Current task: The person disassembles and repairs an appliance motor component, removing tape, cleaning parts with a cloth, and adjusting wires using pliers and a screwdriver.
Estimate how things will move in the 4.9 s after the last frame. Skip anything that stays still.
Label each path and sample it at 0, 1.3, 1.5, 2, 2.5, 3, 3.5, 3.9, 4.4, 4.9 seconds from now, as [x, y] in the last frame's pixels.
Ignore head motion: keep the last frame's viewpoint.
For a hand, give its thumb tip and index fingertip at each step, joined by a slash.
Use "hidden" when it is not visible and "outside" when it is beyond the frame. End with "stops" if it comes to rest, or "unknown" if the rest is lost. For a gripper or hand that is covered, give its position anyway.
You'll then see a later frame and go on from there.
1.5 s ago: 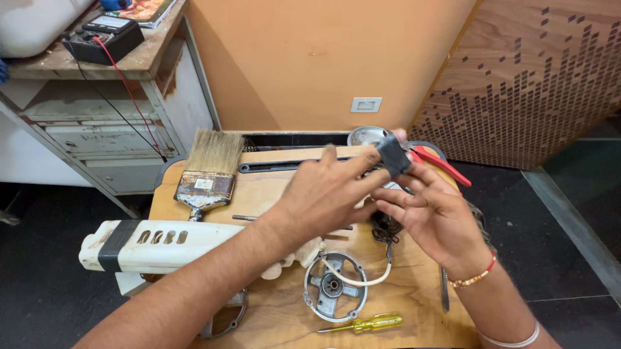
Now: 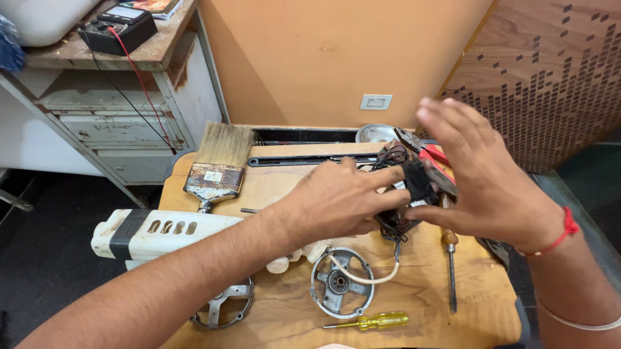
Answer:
curled piece of black tape: [416, 181] [428, 195] [412, 177] [416, 182] [416, 190] [416, 202] [425, 189] [412, 207] [418, 221] [463, 182]
left hand: [373, 223]/[398, 197] [403, 278]/[424, 204] [398, 256]/[424, 172] [410, 267]/[416, 183] [404, 260]/[412, 197] [385, 261]/[411, 211] [402, 270]/[419, 202] [396, 232]/[397, 221] [402, 233]/[401, 232] [408, 224]/[419, 205]
right hand: [412, 214]/[422, 111] [422, 221]/[428, 169] [451, 195]/[455, 170] [415, 197]/[424, 182] [420, 212]/[419, 196] [435, 212]/[431, 202] [446, 199]/[443, 195] [422, 213]/[431, 202] [420, 220]/[415, 204] [474, 174]/[476, 175]

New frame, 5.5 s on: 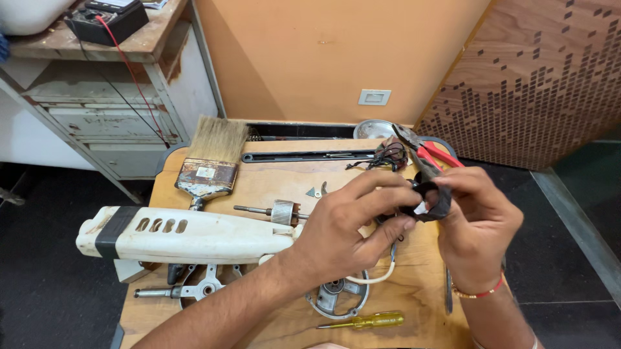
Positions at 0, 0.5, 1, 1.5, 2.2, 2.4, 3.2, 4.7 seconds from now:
curled piece of black tape: [430, 200] [351, 185] [220, 153] [216, 153] [210, 146] [193, 151] [199, 159] [200, 165]
motor stator with copper windings: [387, 208] [387, 208] [387, 208] [387, 208] [387, 208] [387, 208] [387, 208] [414, 202]
left hand: [410, 224]/[413, 201] [340, 193]/[341, 185] [196, 168]/[206, 158] [186, 155]/[192, 157] [197, 152]/[188, 147] [181, 148]/[178, 147] [183, 164]/[182, 157] [407, 236]/[395, 171]
right hand: [438, 194]/[440, 188] [395, 225]/[412, 209] [407, 201]/[414, 202] [402, 204]/[411, 208] [400, 207]/[409, 210] [399, 208]/[408, 211] [405, 207]/[414, 211] [475, 198]/[477, 188]

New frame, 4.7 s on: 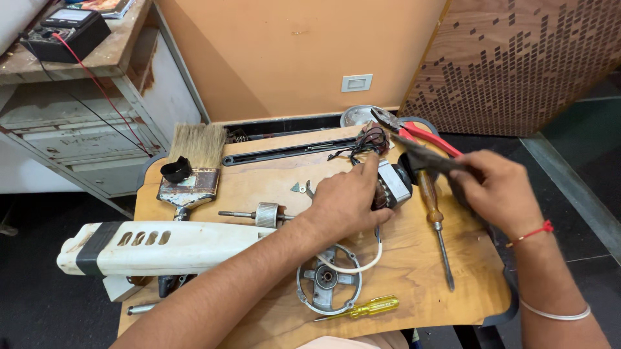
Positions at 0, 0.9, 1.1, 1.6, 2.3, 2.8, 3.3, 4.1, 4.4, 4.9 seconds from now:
motor stator with copper windings: [392, 183] [376, 193] [374, 194] [376, 193] [348, 190] [364, 190] [377, 189] [378, 191] [386, 190] [390, 203]
dark grey cleaning cloth: [437, 167] [438, 193] [422, 210] [412, 199] [388, 161] [409, 172] [423, 149] [368, 160] [380, 152] [396, 194]
left hand: [389, 218]/[371, 153] [383, 219]/[362, 179] [378, 219]/[359, 178] [380, 218]/[360, 183] [411, 182]/[420, 146] [409, 224]/[414, 147] [374, 230]/[353, 157] [373, 220]/[348, 183] [403, 227]/[354, 183] [408, 241]/[376, 185]
right hand: [455, 172]/[457, 161] [378, 176]/[383, 166] [370, 163]/[383, 157] [362, 127]/[377, 119] [396, 152]/[395, 142] [432, 87]/[417, 119] [464, 104]/[454, 114] [350, 148]/[368, 158] [369, 121]/[366, 140] [393, 176]/[383, 170]

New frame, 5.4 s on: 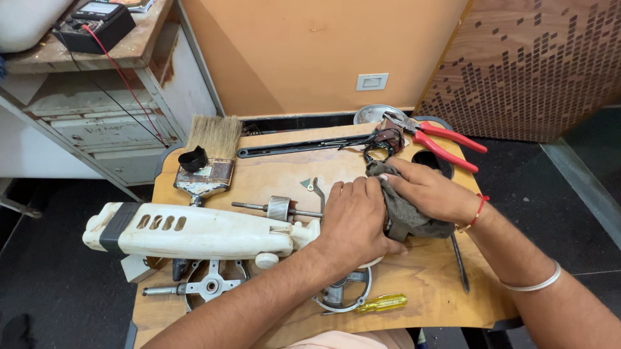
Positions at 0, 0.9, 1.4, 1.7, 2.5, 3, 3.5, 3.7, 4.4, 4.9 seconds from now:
motor stator with copper windings: [393, 218] [403, 210] [406, 210] [411, 204] [374, 163] [378, 160] [396, 172] [404, 181] [382, 204] [395, 200]
dark grey cleaning cloth: [408, 208] [548, 177] [399, 179] [408, 164] [396, 148] [430, 152] [422, 146] [421, 135] [394, 197] [423, 167]
left hand: [403, 255]/[374, 194] [401, 251]/[376, 193] [410, 247]/[376, 190] [411, 243]/[387, 188] [362, 130]/[384, 160] [346, 128]/[403, 151] [377, 145]/[407, 163] [388, 156]/[418, 169] [399, 219]/[389, 162] [393, 235]/[377, 169]
right hand: [388, 179]/[381, 175] outside/[600, 127] [415, 183]/[400, 161] [405, 165]/[395, 159] [379, 157]/[403, 126] [445, 127]/[417, 116] [426, 133]/[392, 129] [423, 127]/[396, 129] [376, 173]/[383, 160] [413, 130]/[418, 131]

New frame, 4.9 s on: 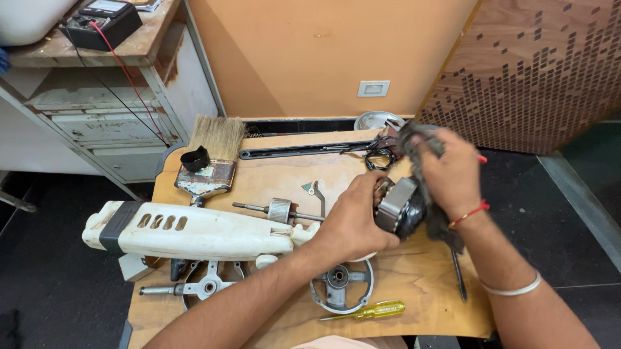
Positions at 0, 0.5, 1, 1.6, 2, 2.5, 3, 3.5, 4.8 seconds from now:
motor stator with copper windings: [398, 207] [394, 202] [392, 194] [375, 184] [379, 187] [392, 195] [398, 196] [391, 195] [399, 207]
dark grey cleaning cloth: [426, 174] [522, 157] [476, 214] [485, 221] stops
left hand: [395, 241]/[380, 175] [397, 234]/[370, 182] [383, 200]/[376, 181] [381, 192]/[355, 161] [392, 207]/[369, 166] [397, 228]/[389, 168] [396, 219]/[400, 168] [392, 225]/[384, 165] [404, 239]/[403, 191]
right hand: [415, 138]/[421, 139] [534, 139]/[535, 131] [466, 214]/[471, 205] [408, 203]/[401, 198] [402, 203]/[393, 201] [408, 196]/[408, 197] [397, 208]/[414, 211] [412, 193]/[412, 184] [416, 205]/[417, 200]

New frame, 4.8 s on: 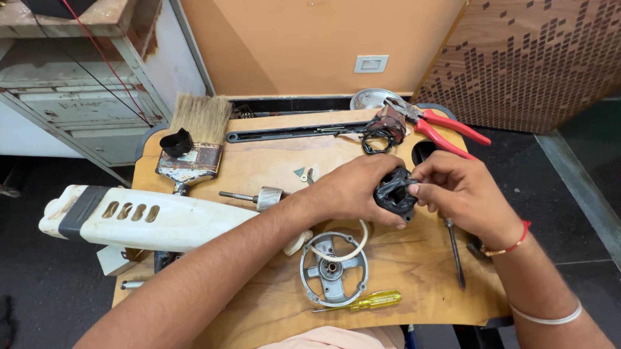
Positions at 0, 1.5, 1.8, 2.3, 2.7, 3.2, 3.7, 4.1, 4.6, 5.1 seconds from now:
motor stator with copper windings: [396, 193] [396, 194] [395, 194] [395, 193] [396, 195] [402, 198] [409, 194] [414, 188] hidden hidden
strip of black insulating tape: [403, 189] [408, 208] [404, 204] [405, 185] [419, 202] [408, 225] hidden hidden hidden hidden
left hand: [400, 228]/[401, 176] [397, 230]/[399, 177] [395, 229]/[397, 178] [399, 233]/[393, 183] [397, 242]/[401, 162] [408, 193]/[392, 174] [412, 189]/[397, 176] [423, 198]/[407, 186] [422, 201]/[424, 189] [423, 193]/[412, 204]
right hand: [414, 191]/[415, 186] [428, 213]/[433, 226] [427, 200]/[431, 216] [426, 164]/[427, 175] [445, 210]/[449, 204] [425, 250]/[430, 237] [398, 215]/[407, 167] [414, 211]/[417, 170] [412, 202]/[411, 176] [413, 203]/[417, 169]

